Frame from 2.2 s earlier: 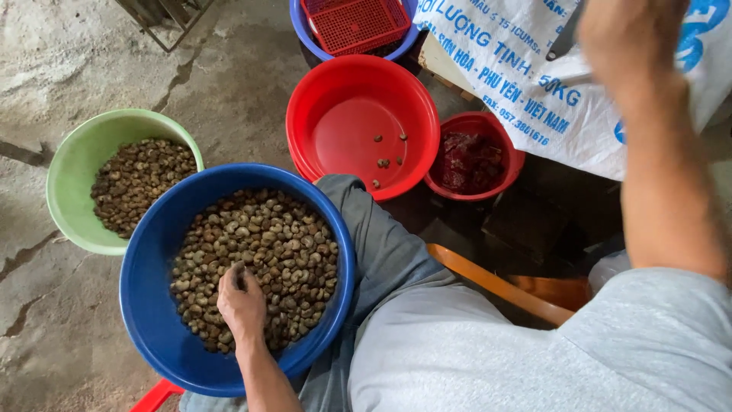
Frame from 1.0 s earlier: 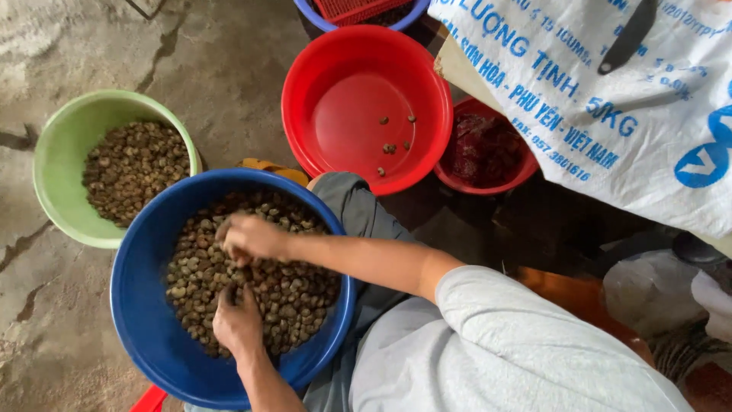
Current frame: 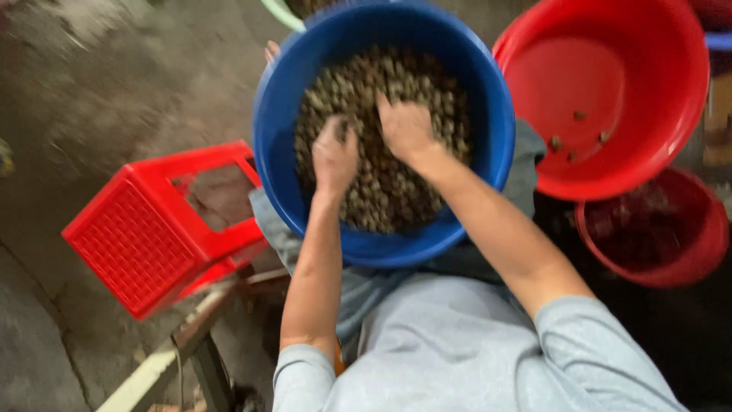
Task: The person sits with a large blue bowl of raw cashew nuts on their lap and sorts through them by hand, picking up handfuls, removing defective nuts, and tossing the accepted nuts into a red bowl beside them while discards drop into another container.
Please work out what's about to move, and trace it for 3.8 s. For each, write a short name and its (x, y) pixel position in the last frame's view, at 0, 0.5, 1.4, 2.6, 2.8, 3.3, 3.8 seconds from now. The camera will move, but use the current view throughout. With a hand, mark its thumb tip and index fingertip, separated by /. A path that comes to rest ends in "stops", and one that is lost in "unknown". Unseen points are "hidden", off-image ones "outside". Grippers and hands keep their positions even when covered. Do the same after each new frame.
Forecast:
handful of raw cashew nuts: (342, 128) (404, 115) hidden hidden hidden hidden hidden
left hand: (352, 128)/(348, 120) (364, 127)/(349, 114) (347, 135)/(332, 114) (344, 132)/(342, 110) (336, 116)/(333, 103) (333, 106)/(331, 104) (349, 139)/(338, 123)
right hand: (389, 116)/(386, 96) (398, 85)/(394, 103) (489, 79)/(474, 82) (376, 120)/(372, 101) (359, 123)/(360, 116) (368, 117)/(369, 114) (373, 91)/(370, 99)

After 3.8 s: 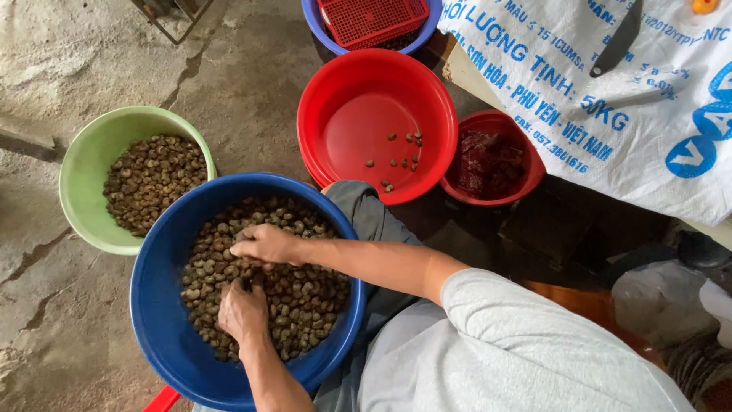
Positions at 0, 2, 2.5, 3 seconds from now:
handful of raw cashew nuts: (244, 285) (228, 289) (230, 281) (235, 275)
left hand: (257, 288)/(240, 284) (211, 281)/(215, 269) (214, 267)/(218, 259) (221, 263)/(225, 257)
right hand: (235, 253)/(239, 258) (394, 152)/(377, 136) unknown

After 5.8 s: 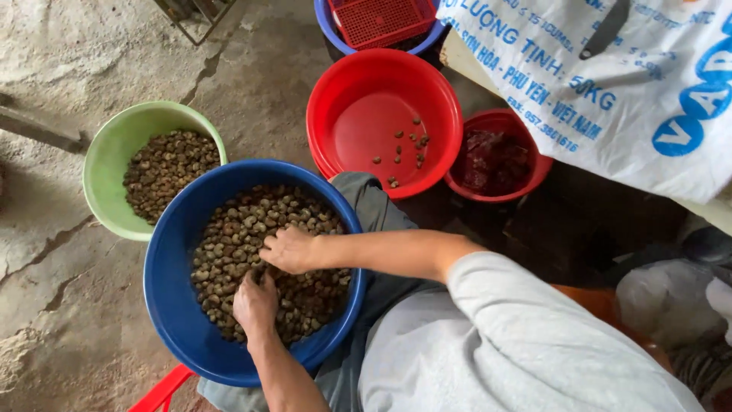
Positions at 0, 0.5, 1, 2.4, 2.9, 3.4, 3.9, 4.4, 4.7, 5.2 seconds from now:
handful of raw cashew nuts: (258, 278) (232, 299) (231, 300) hidden (398, 161) hidden hidden hidden hidden hidden
handful of raw cashew nuts: hidden hidden hidden hidden hidden hidden hidden (273, 243) (277, 251) (284, 263)
left hand: (265, 277)/(254, 276) (214, 285)/(217, 280) (215, 286)/(208, 278) (222, 277)/(225, 270) (250, 274)/(238, 265) (261, 261)/(252, 247) (261, 273)/(252, 259) (268, 272)/(259, 267) (275, 270)/(264, 266) (271, 274)/(264, 262)
right hand: (274, 256)/(269, 251) (271, 266)/(270, 264) (257, 268)/(264, 266) (266, 223)/(265, 231) (392, 145)/(388, 149) (339, 162)/(333, 146) (290, 247)/(276, 244) (259, 238)/(259, 242) (291, 265)/(286, 243) (298, 264)/(301, 247)

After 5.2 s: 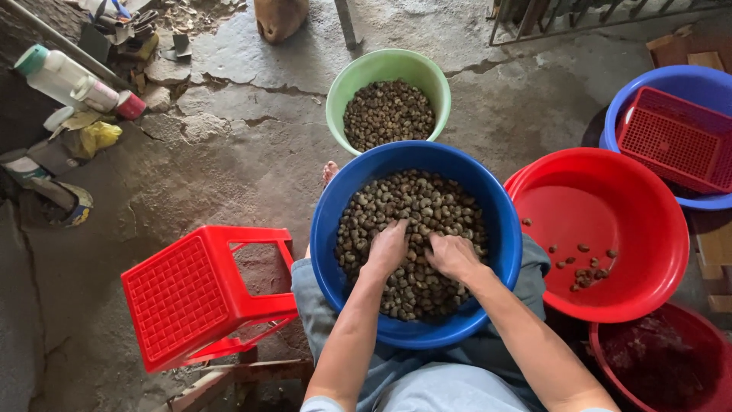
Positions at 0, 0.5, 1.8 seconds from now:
left hand: (404, 237)/(406, 225) (400, 224)/(399, 217) (414, 246)/(415, 237)
right hand: (426, 250)/(436, 242) (422, 232)/(411, 241) (582, 239)/(603, 225)

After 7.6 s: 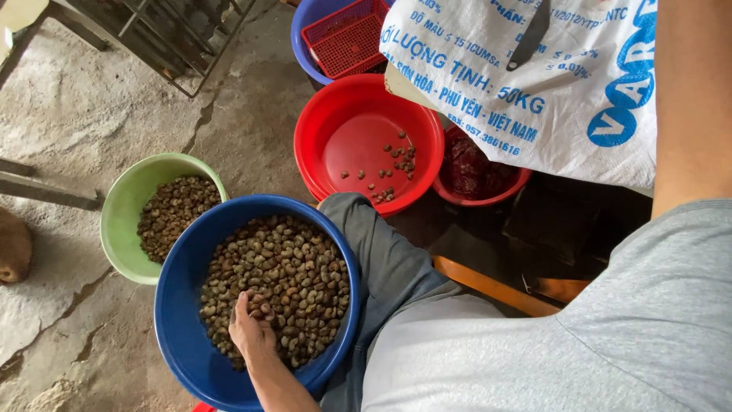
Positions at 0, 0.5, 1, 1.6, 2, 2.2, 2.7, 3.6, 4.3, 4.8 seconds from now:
handful of raw cashew nuts: (256, 309) (259, 301) (257, 294) (245, 302) (275, 297) (281, 294) (286, 290) (272, 277) hidden hidden
left hand: (240, 296)/(248, 292) (250, 293)/(250, 286) (257, 284)/(256, 281) (233, 296)/(237, 288) (285, 286)/(277, 294) (291, 294)/(279, 292) (295, 291)/(276, 285) (240, 289)/(225, 280) (293, 293)/(289, 284) (261, 301)/(254, 290)

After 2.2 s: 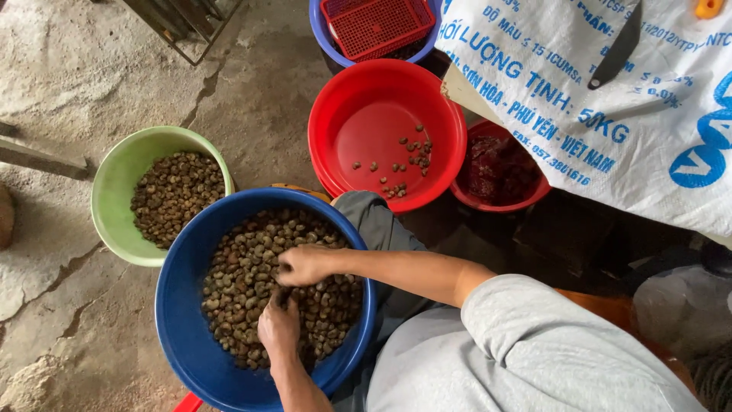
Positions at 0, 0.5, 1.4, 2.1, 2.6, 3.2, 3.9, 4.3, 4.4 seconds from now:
handful of raw cashew nuts: hidden hidden hidden hidden hidden hidden (271, 323) (241, 337) (243, 338)
left hand: (293, 300)/(280, 296) (298, 298)/(278, 289) (243, 303)/(226, 292) (297, 301)/(292, 291) (263, 311)/(256, 299) (266, 321)/(262, 325) (283, 319)/(272, 321) (228, 334)/(236, 317) (220, 339)/(229, 322)
right hand: (285, 278)/(291, 276) (313, 291)/(317, 285) (261, 274)/(263, 285) (382, 152)/(378, 160) (297, 202)/(286, 190) (300, 326)/(283, 318) (279, 314)/(281, 298) (282, 292)/(278, 285) (283, 288)/(275, 283)

